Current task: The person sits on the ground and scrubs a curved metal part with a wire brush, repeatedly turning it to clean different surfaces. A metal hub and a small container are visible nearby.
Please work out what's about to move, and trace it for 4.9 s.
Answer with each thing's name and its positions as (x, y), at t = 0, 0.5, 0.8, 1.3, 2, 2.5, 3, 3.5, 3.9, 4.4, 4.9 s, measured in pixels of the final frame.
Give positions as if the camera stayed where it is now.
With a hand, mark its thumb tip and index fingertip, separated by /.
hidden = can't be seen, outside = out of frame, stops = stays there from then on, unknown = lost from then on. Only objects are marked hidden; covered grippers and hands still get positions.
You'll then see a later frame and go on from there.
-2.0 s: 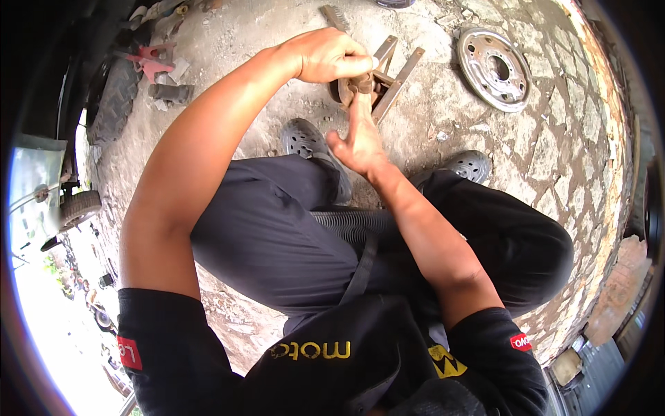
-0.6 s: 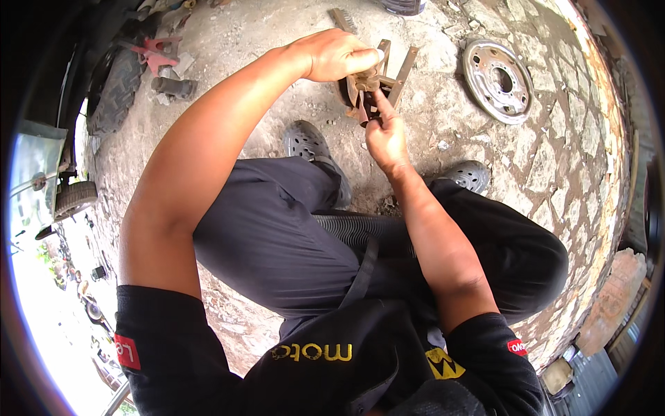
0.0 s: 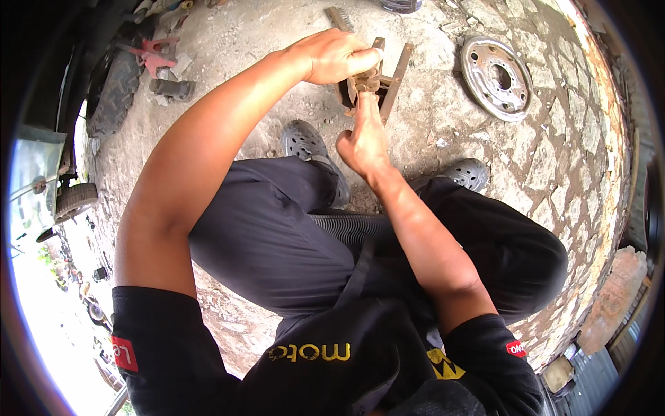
reddish sandpaper piece: (367, 95) (365, 94) (371, 97) (365, 94) (371, 90) (368, 97) (368, 97) (373, 86) (368, 97) (367, 83) (380, 101)
left hand: (379, 58)/(359, 65) (372, 58)/(354, 66) (372, 61)/(356, 66) (358, 54)/(346, 62) (361, 54)/(349, 63) (357, 52)/(344, 62) (356, 51)/(341, 60) (360, 51)/(346, 61) (361, 52)/(347, 62) (360, 50)/(346, 60) (369, 102)/(366, 80)
right hand: (355, 125)/(363, 88) (354, 125)/(356, 93) (348, 128)/(360, 91) (342, 125)/(358, 85) (342, 127)/(362, 85) (336, 133)/(364, 90) (339, 125)/(360, 83) (344, 126)/(365, 86) (338, 124)/(360, 81) (353, 116)/(360, 85) (378, 110)/(369, 99)

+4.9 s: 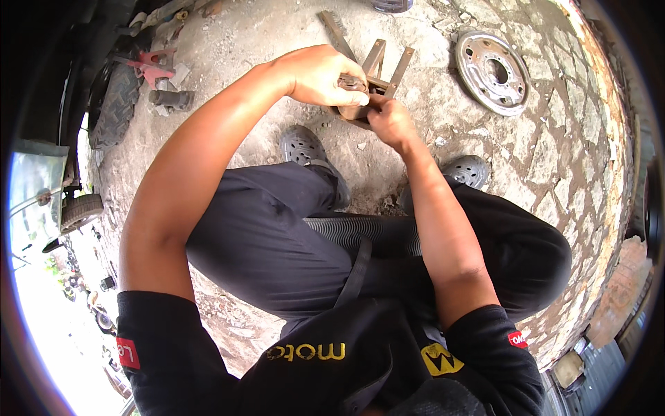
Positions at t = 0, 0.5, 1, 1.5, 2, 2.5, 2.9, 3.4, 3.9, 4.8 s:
rusty curved metal bracket: (366, 87) (363, 70) (345, 64) (341, 61) (349, 65) (335, 71) (336, 66) (356, 65) (348, 67) (357, 70)
reddish sandpaper piece: (376, 102) (447, 75) (405, 87) (374, 64) (383, 66) (349, 54) (347, 58) (389, 67) (363, 46) (390, 68)
left hand: (363, 104)/(360, 81) (346, 26)/(353, 44) (291, 32)/(301, 46) (315, 27)/(320, 46) (335, 25)/(339, 52) (332, 26)/(339, 54) (318, 13)/(337, 45) (322, 21)/(340, 48) (333, 22)/(348, 52) (330, 23)/(344, 51)
right hand: (374, 111)/(365, 101) (454, 90)/(461, 78) (403, 102)/(401, 80) (371, 88)/(373, 60) (370, 92)/(385, 57) (347, 96)/(363, 44) (357, 96)/(358, 41) (371, 97)/(390, 57) (366, 91)/(375, 38) (380, 96)/(391, 56)

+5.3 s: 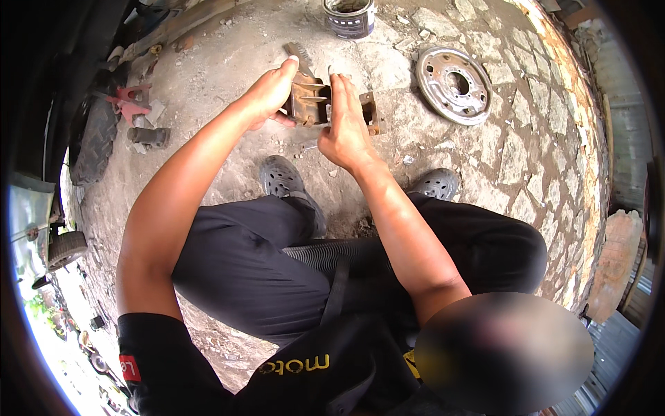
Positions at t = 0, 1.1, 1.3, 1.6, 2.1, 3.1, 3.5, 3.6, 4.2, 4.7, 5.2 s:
rusty curved metal bracket: (314, 102) (325, 106) (319, 110) (325, 110) (321, 109) (339, 108) (372, 111) (375, 111) (361, 104) (339, 103) (345, 106)
reddish sandpaper piece: (331, 81) (347, 87) (343, 87) (360, 92) (344, 82) (347, 87) (389, 92) (393, 94) (393, 92) (354, 93) (367, 99)
left hand: (293, 59)/(308, 83) (298, 63)/(310, 87) (298, 63)/(311, 87) (301, 62)/(313, 87) (303, 62)/(312, 87) (340, 65)/(347, 91) (377, 67)/(373, 84) (381, 70)/(374, 75) (354, 134)/(351, 63) (330, 134)/(321, 67) (319, 131)/(317, 67)
right hand: (339, 124)/(345, 75) (340, 130)/(351, 85) (339, 129)/(353, 82) (343, 133)/(361, 86) (339, 131)/(352, 81) (354, 126)/(355, 76) (375, 131)/(391, 86) (376, 132)/(398, 88) (362, 127)/(379, 81) (352, 131)/(365, 83) (355, 131)/(368, 84)

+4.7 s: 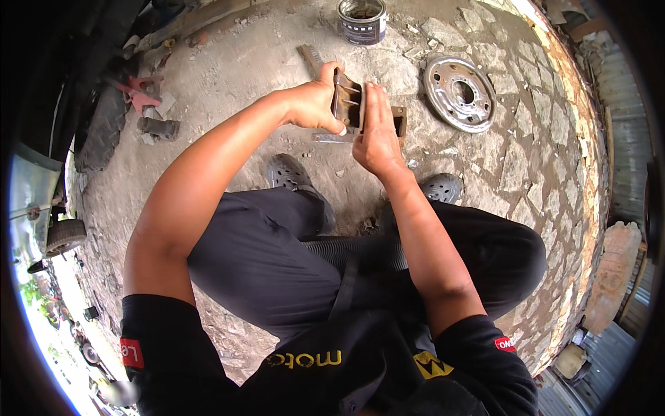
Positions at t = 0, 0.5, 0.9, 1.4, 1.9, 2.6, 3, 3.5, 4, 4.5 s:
rusty curved metal bracket: (351, 104) (357, 107) (340, 102) (333, 101) (353, 104) (353, 104) (353, 105) (338, 103) (348, 106) (343, 105)
reddish sandpaper piece: (366, 96) (377, 102) (356, 99) (344, 99) (377, 108) (379, 102) (380, 106) (349, 95) (372, 93) (374, 110)
left hand: (342, 132)/(336, 69) (332, 129)/(331, 69) (322, 126)/(321, 67) (324, 123)/(313, 66) (321, 123)/(314, 66) (321, 125)/(314, 66) (321, 125)/(318, 68) (318, 125)/(316, 66) (319, 126)/(318, 68) (309, 124)/(305, 67)
right hand: (362, 132)/(376, 86) (365, 132)/(379, 88) (352, 135)/(361, 84) (353, 132)/(360, 81) (360, 135)/(380, 96) (363, 138)/(380, 95) (363, 137)/(381, 94) (353, 133)/(359, 81) (356, 135)/(375, 93) (355, 139)/(381, 102)

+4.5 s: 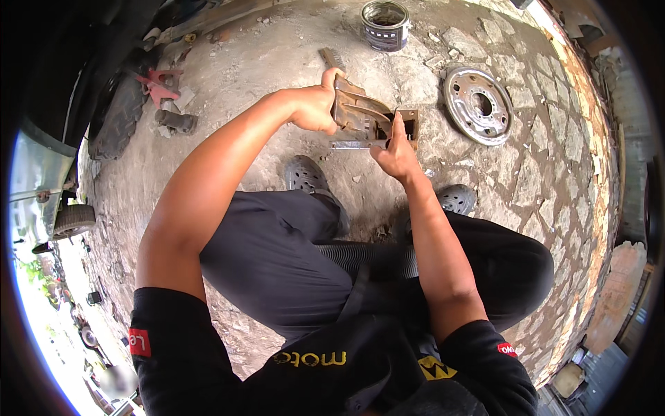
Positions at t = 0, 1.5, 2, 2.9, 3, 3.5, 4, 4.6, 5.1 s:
rusty curved metal bracket: (366, 111) (347, 104) (370, 113) (358, 114) (365, 113) (356, 111) (361, 115) (358, 107) (352, 104)
reddish sandpaper piece: (395, 118) (381, 95) (397, 115) (379, 101) (397, 117) (379, 99) (390, 114) (385, 96) (383, 88)
right hand: (375, 145)/(402, 110) (356, 115)/(370, 90) (394, 112)/(396, 106) (392, 107)/(380, 99) (399, 111)/(386, 109) (387, 108)/(386, 98) (394, 110)/(388, 106) (385, 104)/(384, 93) (362, 107)/(370, 85)

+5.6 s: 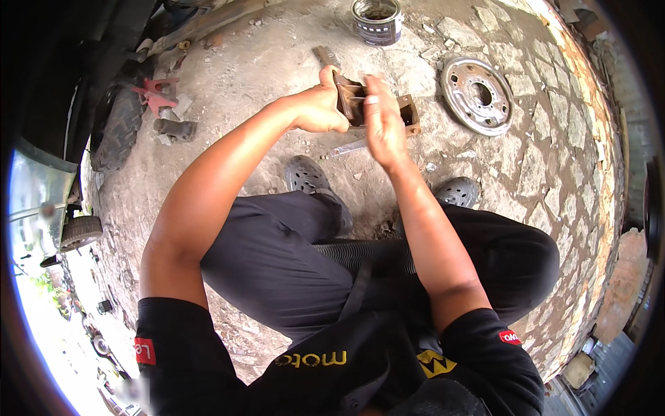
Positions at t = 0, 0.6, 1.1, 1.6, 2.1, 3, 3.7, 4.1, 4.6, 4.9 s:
rusty curved metal bracket: (353, 102) (337, 99) (363, 104) (358, 108) (366, 106) stops
reddish sandpaper piece: (372, 82) (362, 82) (392, 96) (384, 95) (393, 102) (383, 92) (385, 93) (388, 98) (393, 101) (395, 115)
left hand: (339, 126)/(320, 71) (328, 127)/(315, 74) (335, 127)/(318, 69) (330, 127)/(317, 71) (334, 126)/(318, 70) (330, 126)/(316, 67) (325, 125)/(326, 68) stops
right hand: (373, 96)/(370, 80) (353, 108)/(358, 83) (378, 103)/(387, 91) (376, 138)/(386, 91) (380, 134)/(393, 95) (365, 131)/(390, 98) (368, 130)/(395, 92) (366, 139)/(394, 100) (369, 138)/(392, 99) (375, 143)/(397, 107)

